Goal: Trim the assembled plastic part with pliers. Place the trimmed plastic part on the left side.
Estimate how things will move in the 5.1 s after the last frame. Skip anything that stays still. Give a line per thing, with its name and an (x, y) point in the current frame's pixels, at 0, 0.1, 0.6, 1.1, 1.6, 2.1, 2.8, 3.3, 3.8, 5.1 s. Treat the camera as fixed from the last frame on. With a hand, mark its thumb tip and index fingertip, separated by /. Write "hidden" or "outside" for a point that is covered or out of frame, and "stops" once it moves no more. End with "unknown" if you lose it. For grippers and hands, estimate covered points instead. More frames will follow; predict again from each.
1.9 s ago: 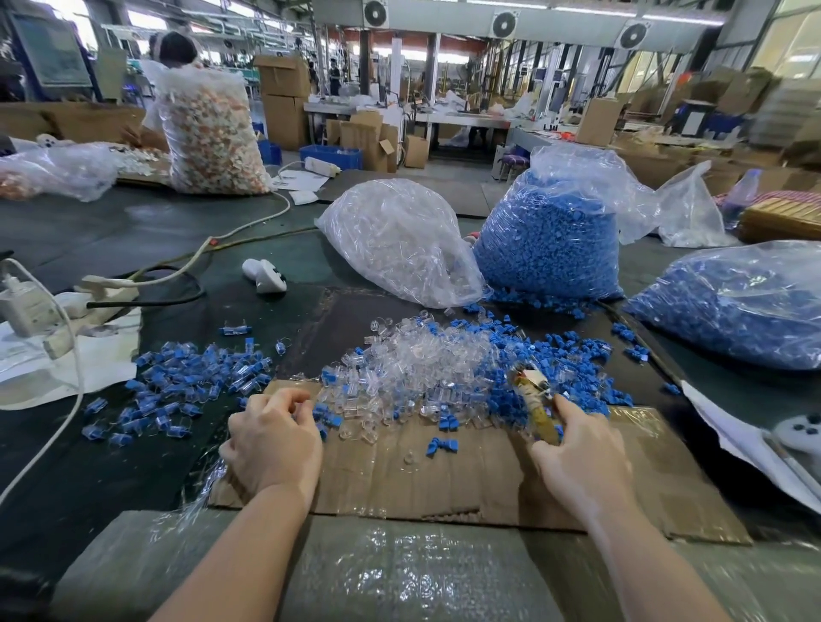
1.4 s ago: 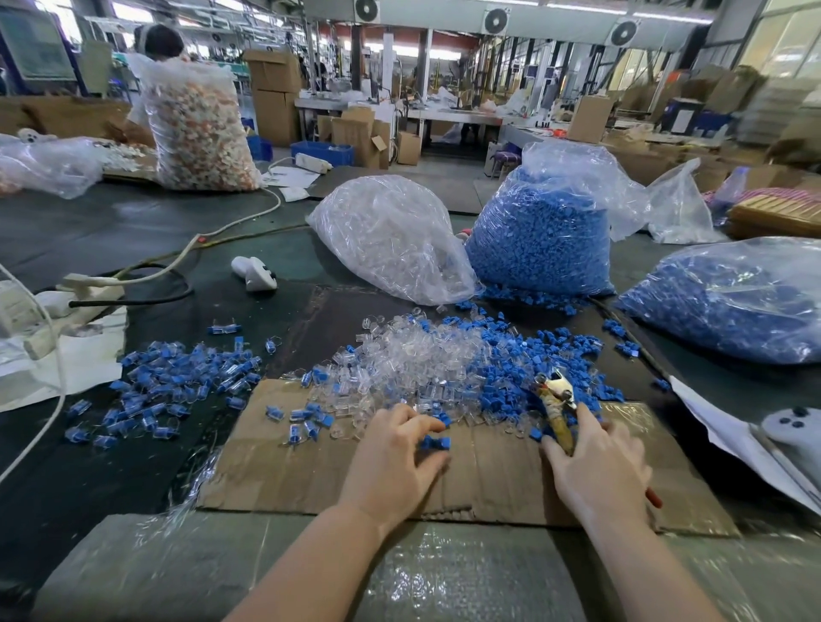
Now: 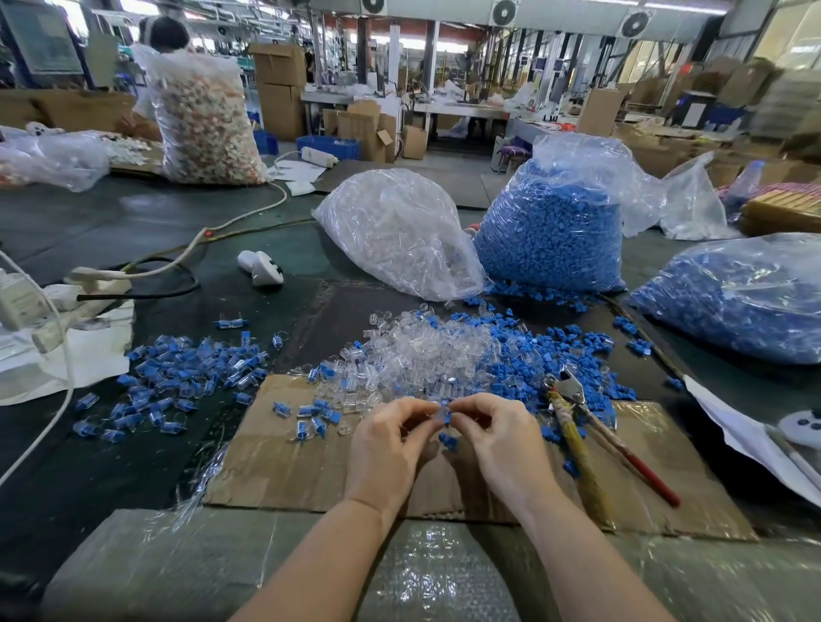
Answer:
pliers with yellow and red handles: (588, 436) (588, 436) (588, 436) (588, 436) (588, 436) (588, 436) (588, 436) (578, 422) (493, 417) (472, 431)
blue and clear plastic assembly: (444, 410) hidden hidden hidden (445, 432) (445, 421) (445, 422) (441, 400) (437, 379) (423, 391)
left hand: (440, 419)/(445, 408) (435, 413)/(433, 415) (435, 418)/(440, 421) (432, 420)/(440, 415) (441, 431)/(453, 428) (437, 427)/(447, 416) (440, 431)/(445, 427) (438, 423)/(442, 417) (430, 378)/(432, 372) (412, 387)/(415, 382)
right hand: (446, 411)/(441, 406) (443, 418)/(447, 412) (460, 419)/(459, 423) (448, 429)/(452, 439) (450, 429)/(456, 441) (440, 435)/(448, 422) (448, 433)/(454, 409) (566, 433)/(602, 428) (478, 425)/(489, 449) (472, 472)/(456, 452)

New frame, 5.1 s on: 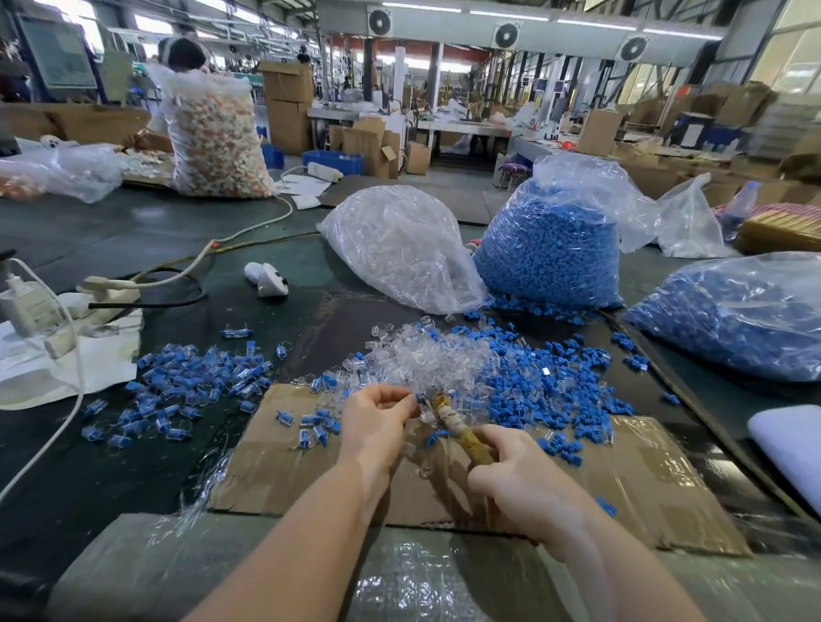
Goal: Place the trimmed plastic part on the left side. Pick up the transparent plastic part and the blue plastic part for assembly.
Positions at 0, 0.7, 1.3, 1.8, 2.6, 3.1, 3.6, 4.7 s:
pliers with yellow and red handles: (467, 439) (554, 428) (563, 429) (574, 440) stops
left hand: (411, 397)/(414, 393) (394, 406)/(395, 393) (442, 437)/(445, 417) (431, 426)/(434, 418) (431, 442)/(437, 429) (434, 435)/(442, 427) (426, 432)/(436, 426) (429, 433)/(442, 430)
right hand: (468, 482)/(453, 462) (532, 431)/(576, 401) (538, 425)/(585, 398) (449, 432)/(439, 422) (452, 441)/(447, 435) (459, 437)/(451, 435) (451, 434)/(452, 442) (434, 450)/(429, 428)

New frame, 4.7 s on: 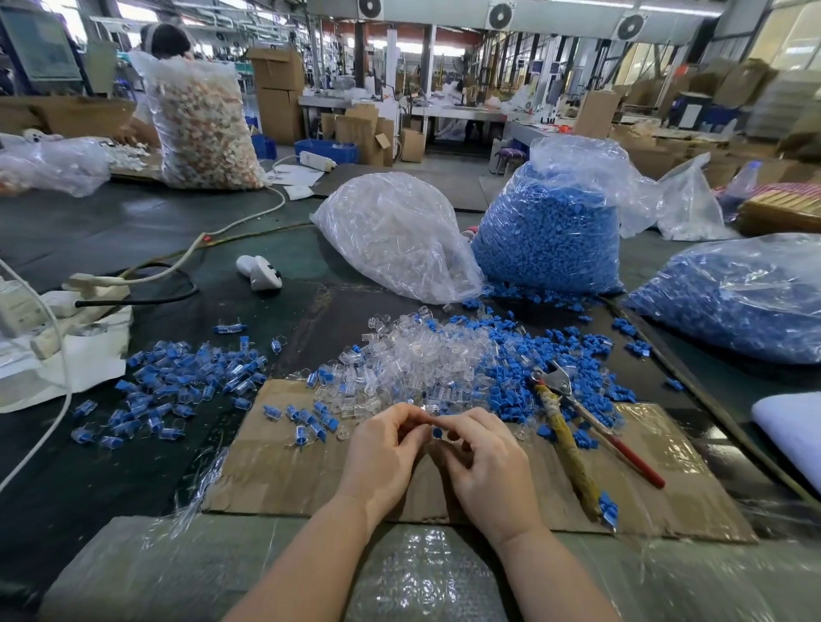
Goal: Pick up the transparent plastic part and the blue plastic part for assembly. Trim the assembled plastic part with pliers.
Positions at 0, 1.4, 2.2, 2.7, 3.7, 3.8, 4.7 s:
pliers with yellow and red handles: (576, 430) (564, 415) (480, 445) (481, 444) (514, 414) (540, 412) (593, 437)
blue and clear plastic assembly: (437, 432) (432, 425) (424, 396) (425, 396) hidden hidden hidden
left hand: (429, 426)/(442, 423) (432, 428)/(436, 423) (416, 404)/(417, 398) (416, 402)/(416, 399) (365, 386)/(373, 381) (331, 385)/(337, 377) (431, 417)/(435, 393)
right hand: (434, 443)/(428, 421) (559, 422)/(586, 424) (479, 482)/(475, 483) (489, 479)/(470, 473) (508, 451)/(505, 403) (531, 442)/(549, 394) (537, 405)/(565, 369)

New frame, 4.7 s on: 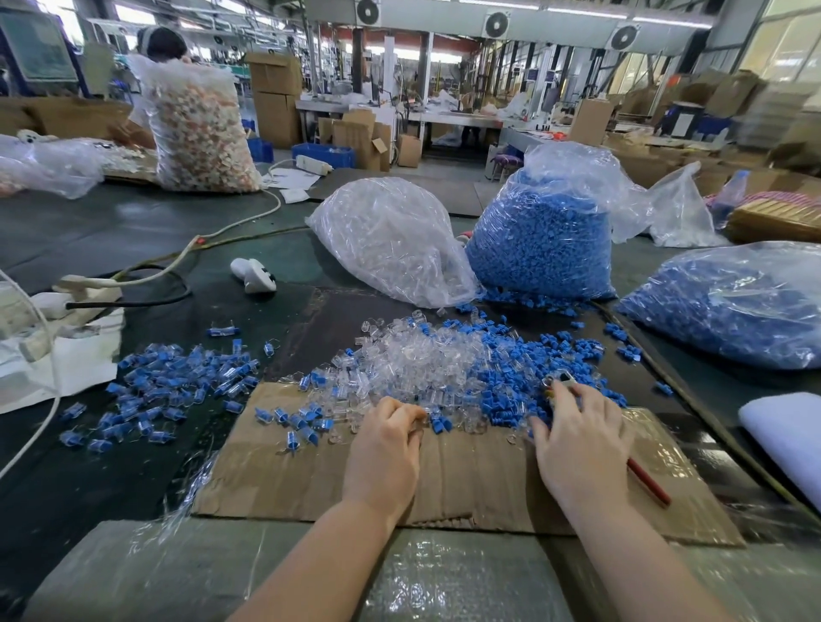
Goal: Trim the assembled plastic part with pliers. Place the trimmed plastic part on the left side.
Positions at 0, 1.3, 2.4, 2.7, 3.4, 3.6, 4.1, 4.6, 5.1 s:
pliers with yellow and red handles: (603, 442) (603, 442) (603, 442) (603, 442) (603, 442) (603, 442) (603, 442) (603, 442) (571, 428)
left hand: (424, 421)/(428, 396) (429, 425)/(430, 408) (436, 436)/(434, 435) (425, 431)/(433, 429) (422, 431)/(427, 430) (424, 435)/(428, 431) (421, 430)/(431, 429) (425, 434)/(430, 430) (424, 437)/(426, 431)
right hand: (529, 409)/(557, 373) (473, 412)/(473, 400) (474, 397)/(474, 407) (448, 423)/(447, 430) (443, 431)/(449, 448) (439, 439)/(447, 452) (420, 451)/(426, 429) (423, 445)/(425, 427) (557, 429)/(614, 412)

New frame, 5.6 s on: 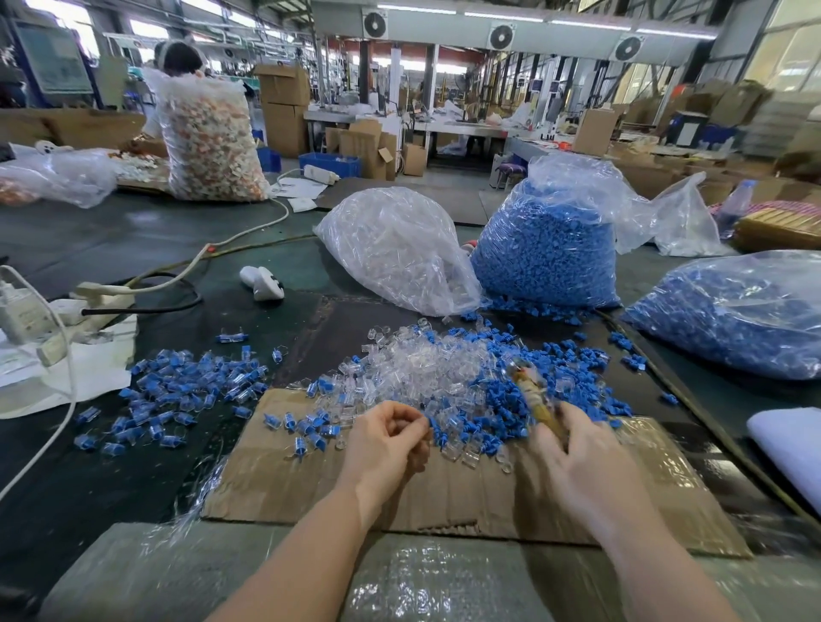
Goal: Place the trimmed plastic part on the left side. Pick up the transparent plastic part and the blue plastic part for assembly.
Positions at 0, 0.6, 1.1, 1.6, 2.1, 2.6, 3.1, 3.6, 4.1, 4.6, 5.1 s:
pliers with yellow and red handles: (544, 413) (472, 445) (470, 446) (468, 454) (503, 427) (548, 426) (570, 435) stops
left hand: (424, 423)/(427, 422) (412, 398)/(415, 402) (410, 399)/(411, 403) (407, 409)/(410, 410) (357, 389)/(362, 392) (368, 401)/(371, 386) (466, 443)/(466, 421) (441, 433)/(444, 421) (437, 435)/(446, 432) (435, 438)/(446, 419) (442, 438)/(447, 439)
right hand: (536, 415)/(543, 408) (469, 486)/(467, 481) (471, 488)/(473, 482) (471, 484)/(460, 486) (497, 454)/(499, 404) (538, 428)/(570, 391) (480, 445)/(483, 427) (491, 453)/(488, 442) (495, 448)/(491, 439) (475, 438)/(480, 441) (462, 439)/(468, 452)

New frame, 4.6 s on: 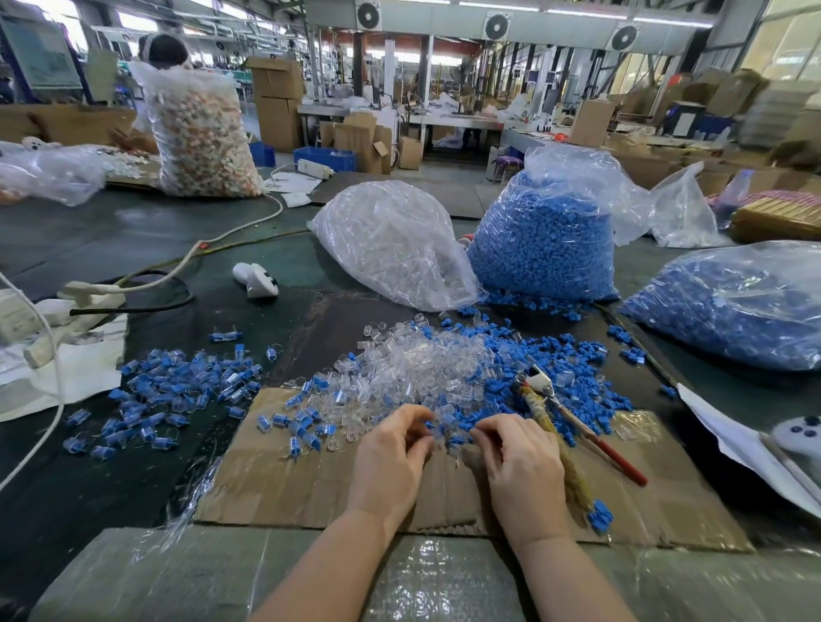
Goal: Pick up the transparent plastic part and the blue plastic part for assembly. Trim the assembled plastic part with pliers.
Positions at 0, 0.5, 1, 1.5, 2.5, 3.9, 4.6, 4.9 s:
pliers with yellow and red handles: (568, 432) (568, 432) (568, 432) (568, 432) (568, 432) (550, 413) (546, 394) (487, 410)
blue and clear plastic assembly: hidden (448, 436) (450, 438) (449, 438) (445, 438) hidden hidden (432, 384)
left hand: (432, 435)/(443, 416) (439, 435)/(445, 436) (445, 441)/(454, 440) (435, 432)/(446, 426) (442, 440)/(448, 434) (441, 439)/(445, 434) (435, 423)/(436, 416) (428, 387)/(428, 380)
right hand: (473, 434)/(477, 438) (460, 435)/(466, 449) (454, 438)/(466, 454) (488, 452)/(489, 431) (454, 441)/(450, 434) (549, 424)/(581, 412) (541, 399)/(559, 406) (484, 423)/(488, 441)

